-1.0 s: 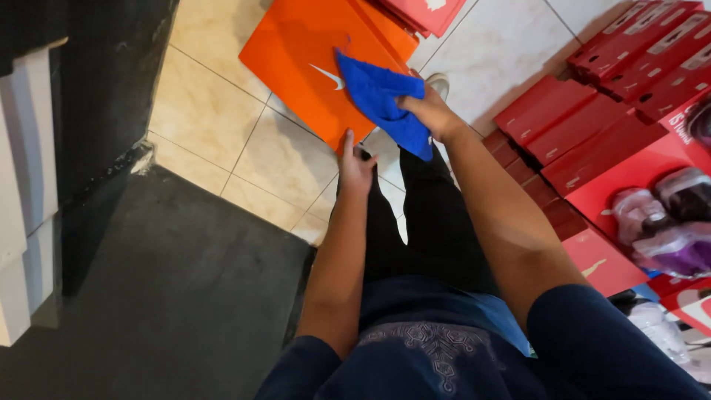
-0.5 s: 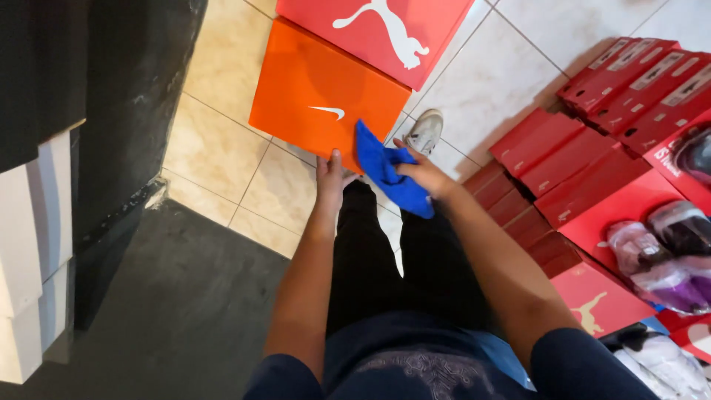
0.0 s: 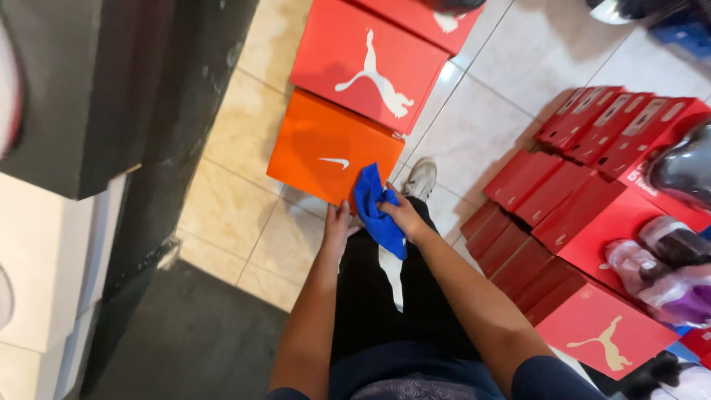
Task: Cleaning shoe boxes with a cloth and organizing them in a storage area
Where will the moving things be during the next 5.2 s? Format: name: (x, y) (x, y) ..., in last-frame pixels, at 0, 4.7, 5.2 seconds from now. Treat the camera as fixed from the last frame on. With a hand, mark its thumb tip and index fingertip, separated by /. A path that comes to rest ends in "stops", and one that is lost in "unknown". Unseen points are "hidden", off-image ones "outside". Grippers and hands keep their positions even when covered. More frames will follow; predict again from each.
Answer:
blue cleaning cloth: (378, 209) hidden outside

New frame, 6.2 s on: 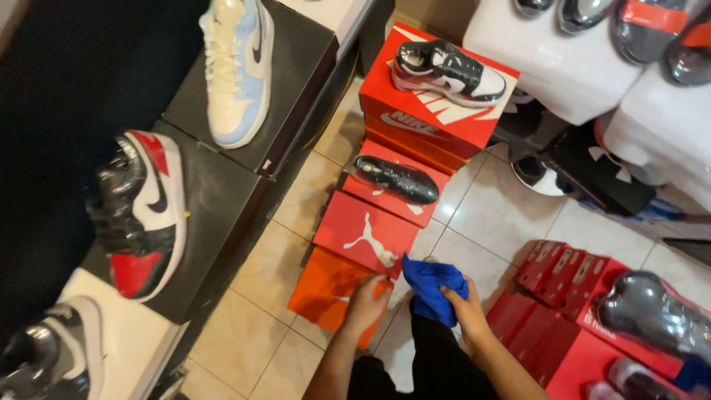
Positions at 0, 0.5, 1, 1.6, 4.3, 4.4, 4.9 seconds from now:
blue cleaning cloth: (433, 287) (384, 331) (366, 310) (431, 366) outside outside outside
orange Nike shoe box: (331, 296) (343, 294) (340, 293) (363, 308) hidden hidden hidden
left hand: (389, 288)/(387, 276) (323, 270)/(303, 269) (325, 267)/(307, 263) (423, 354)/(432, 341) unknown
right hand: (444, 287)/(452, 275) (393, 319)/(383, 311) (376, 305)/(395, 298) (440, 383)/(452, 350) outside outside outside

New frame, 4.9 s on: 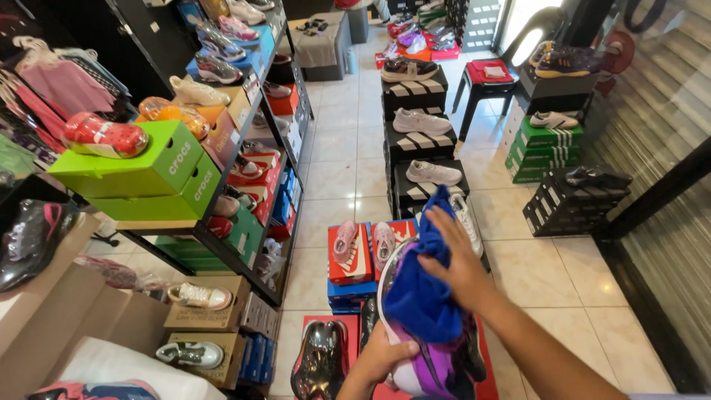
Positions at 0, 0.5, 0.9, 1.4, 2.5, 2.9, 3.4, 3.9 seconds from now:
blue cleaning cloth: (427, 278) (421, 267) (436, 270) (439, 262) (416, 305) (469, 281) (452, 326) (463, 260)
plastic-wrapped pair of purple sneakers: (416, 322) (414, 307) (404, 302) (395, 281) (391, 260) (400, 277) (389, 266) (413, 301)
left hand: (419, 348)/(416, 307) outside/(413, 362) (399, 335)/(406, 300) (384, 318)/(394, 287) (403, 317)/(394, 285) (391, 315)/(401, 279) (377, 310)/(380, 273) (406, 321)/(418, 293)
right hand: (414, 266)/(423, 213) (402, 264)/(412, 203) (418, 267)/(427, 201) (426, 253)/(426, 217) (419, 334)/(411, 280) (454, 254)/(438, 241) (454, 323)/(457, 287) (447, 249)/(445, 212)

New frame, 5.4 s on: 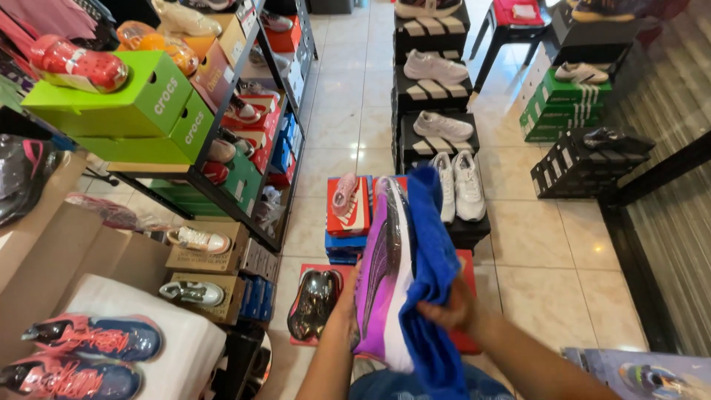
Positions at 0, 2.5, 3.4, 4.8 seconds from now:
blue cleaning cloth: (431, 278) (457, 309) (356, 327) (406, 345)
plastic-wrapped pair of purple sneakers: (384, 272) (394, 283) (327, 284) (330, 286)
left hand: (355, 243)/(360, 222) (359, 299)/(360, 287) (306, 288)/(304, 283) (400, 307)/(395, 298)
right hand: (427, 294)/(430, 268) (418, 274)/(423, 265) (344, 318)/(354, 305) (408, 334)/(414, 333)

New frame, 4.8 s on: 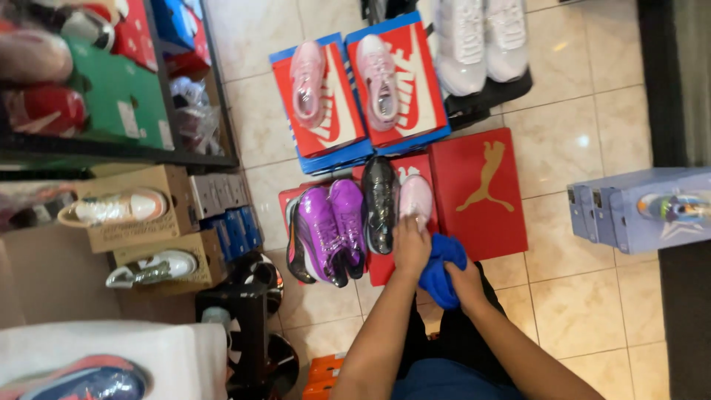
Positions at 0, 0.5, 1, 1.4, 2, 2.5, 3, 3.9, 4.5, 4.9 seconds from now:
blue cleaning cloth: (443, 270) (451, 264) (525, 246) (558, 246) (596, 276) (597, 299) (665, 256) outside (565, 287) (599, 296)
plastic-wrapped pale pink shoe: (414, 203) (414, 212) (453, 238) (514, 199) (539, 212) (571, 224) (588, 248) (621, 292) (583, 243) (580, 214)
left hand: (427, 229)/(417, 217) (434, 231)/(399, 226) (472, 263)/(428, 239) (496, 227)/(518, 199) (551, 285)/(520, 192) (572, 314)/(527, 215) (578, 306)/(571, 239) (635, 346)/(614, 244) (593, 323)/(545, 208) (570, 322)/(551, 231)
right hand: (444, 259)/(447, 251) (451, 257)/(450, 247) (537, 246)/(518, 230) (563, 256)/(566, 211) (589, 301)/(604, 237) (550, 354)/(560, 324) (573, 319)/(622, 275) outside (577, 268)/(615, 179) (548, 327)/(628, 238)

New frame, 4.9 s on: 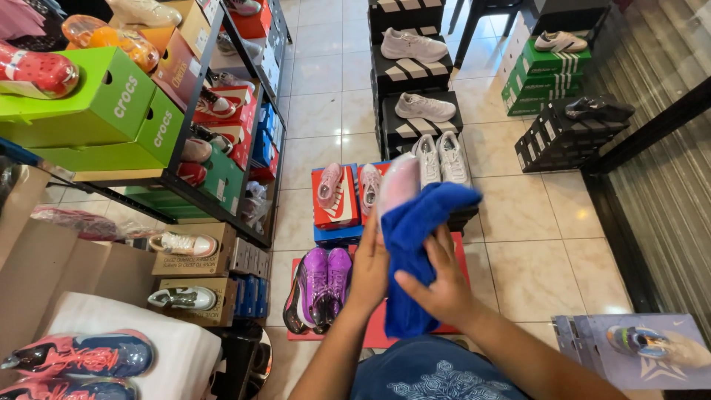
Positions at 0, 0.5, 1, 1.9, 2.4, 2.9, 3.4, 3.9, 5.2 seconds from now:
blue cleaning cloth: (418, 250) (447, 255) (401, 235) (508, 257) (496, 345) outside outside outside outside
plastic-wrapped pale pink shoe: (398, 202) (416, 207) (377, 244) (482, 234) (437, 350) outside outside outside outside
left hand: (382, 232)/(380, 201) (397, 244)/(393, 206) (361, 243)/(376, 222) (486, 252)/(443, 230) (461, 355)/(407, 356) outside outside outside outside
right hand: (399, 270)/(421, 217) (447, 243)/(451, 223) (389, 271)/(397, 246) (496, 261)/(483, 252) (455, 336)/(443, 343) outside outside outside outside

